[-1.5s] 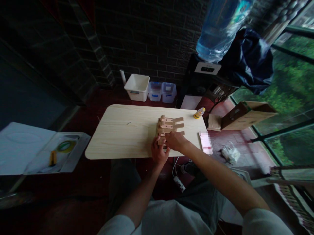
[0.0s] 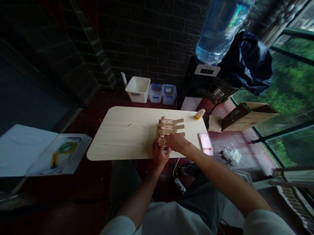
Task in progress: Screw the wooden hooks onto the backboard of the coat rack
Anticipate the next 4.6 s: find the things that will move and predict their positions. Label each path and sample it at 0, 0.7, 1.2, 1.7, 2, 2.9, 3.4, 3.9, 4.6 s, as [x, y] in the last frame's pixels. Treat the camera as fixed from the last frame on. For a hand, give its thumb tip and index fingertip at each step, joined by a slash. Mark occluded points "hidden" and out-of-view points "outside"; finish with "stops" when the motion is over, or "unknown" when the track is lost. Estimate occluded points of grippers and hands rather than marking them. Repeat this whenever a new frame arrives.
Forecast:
yellow and black hand tool: hidden hidden hidden [170, 142] [172, 140] [179, 132] [191, 145] [195, 147] [184, 154]
left hand: [169, 147]/[166, 141] [169, 148]/[166, 141] [169, 147]/[166, 141] [169, 148]/[166, 142] [169, 148]/[166, 142] [169, 147]/[166, 142] [168, 151]/[169, 144] [165, 146]/[161, 140] [162, 146]/[161, 140]
right hand: [167, 141]/[168, 140] [169, 141]/[168, 139] [170, 142]/[168, 140] [170, 144]/[171, 141] [170, 144]/[170, 142] [177, 136]/[176, 134] [193, 147]/[188, 146] [192, 142]/[188, 146] [180, 147]/[178, 142]

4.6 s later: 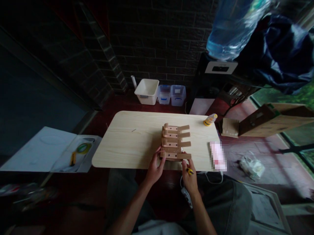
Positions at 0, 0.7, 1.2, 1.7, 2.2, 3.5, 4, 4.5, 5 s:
yellow and black hand tool: [189, 171] [188, 168] [188, 169] [204, 179] [209, 183] [209, 187] [205, 185] [207, 173] [184, 159]
left hand: [164, 159]/[163, 151] [163, 158]/[163, 152] [163, 158]/[163, 152] [144, 144]/[142, 136] [135, 133]/[133, 132] [170, 146]/[171, 142] [163, 145]/[164, 142] [153, 155]/[156, 155] [165, 162]/[162, 152]
right hand: [184, 162]/[183, 154] [182, 161]/[181, 157] [183, 161]/[183, 154] [198, 171]/[194, 169] [202, 173]/[197, 172] [204, 177]/[198, 181] [199, 178]/[197, 183] [205, 181]/[200, 173] [180, 161]/[179, 158]

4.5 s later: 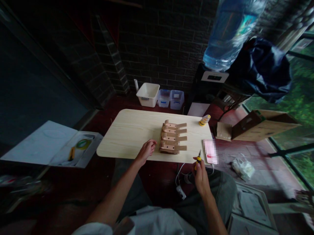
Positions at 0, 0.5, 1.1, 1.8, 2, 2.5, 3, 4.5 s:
yellow and black hand tool: [199, 159] [180, 146] [173, 144] [172, 145] [171, 144] [171, 144] [171, 144] [168, 145]
left hand: [154, 144]/[156, 145] [164, 150]/[162, 143] [165, 151]/[165, 144] [147, 135]/[150, 131] [147, 137]/[151, 131] [152, 147]/[153, 136] [149, 150]/[150, 143] [164, 150]/[164, 143]
right hand: [197, 165]/[194, 160] [177, 148]/[177, 146] [170, 146]/[170, 144] [170, 147]/[169, 145] [170, 146]/[169, 145] [171, 146]/[170, 143] [171, 147]/[170, 144] [169, 147]/[166, 144]

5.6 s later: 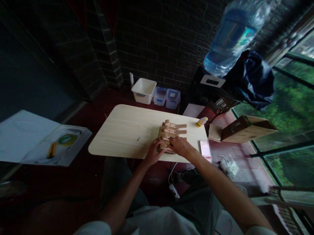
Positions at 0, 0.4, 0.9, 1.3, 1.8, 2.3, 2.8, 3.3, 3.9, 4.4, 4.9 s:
yellow and black hand tool: [171, 145] [180, 142] [196, 146] [191, 147] [193, 148] [193, 144] stops
left hand: [165, 150]/[164, 144] [165, 154]/[163, 142] [142, 139]/[142, 137] [139, 140]/[136, 138] [140, 140]/[140, 141] [172, 134]/[171, 134] [174, 143]/[176, 142] [176, 144]/[176, 143] [176, 145]/[177, 146] stops
right hand: [169, 146]/[171, 143] [175, 143]/[176, 142] [197, 150]/[199, 152] [193, 151]/[192, 151] [194, 156]/[195, 151] [196, 152]/[193, 148] [189, 152]/[190, 146] [178, 148]/[180, 144] [178, 150]/[178, 147] stops

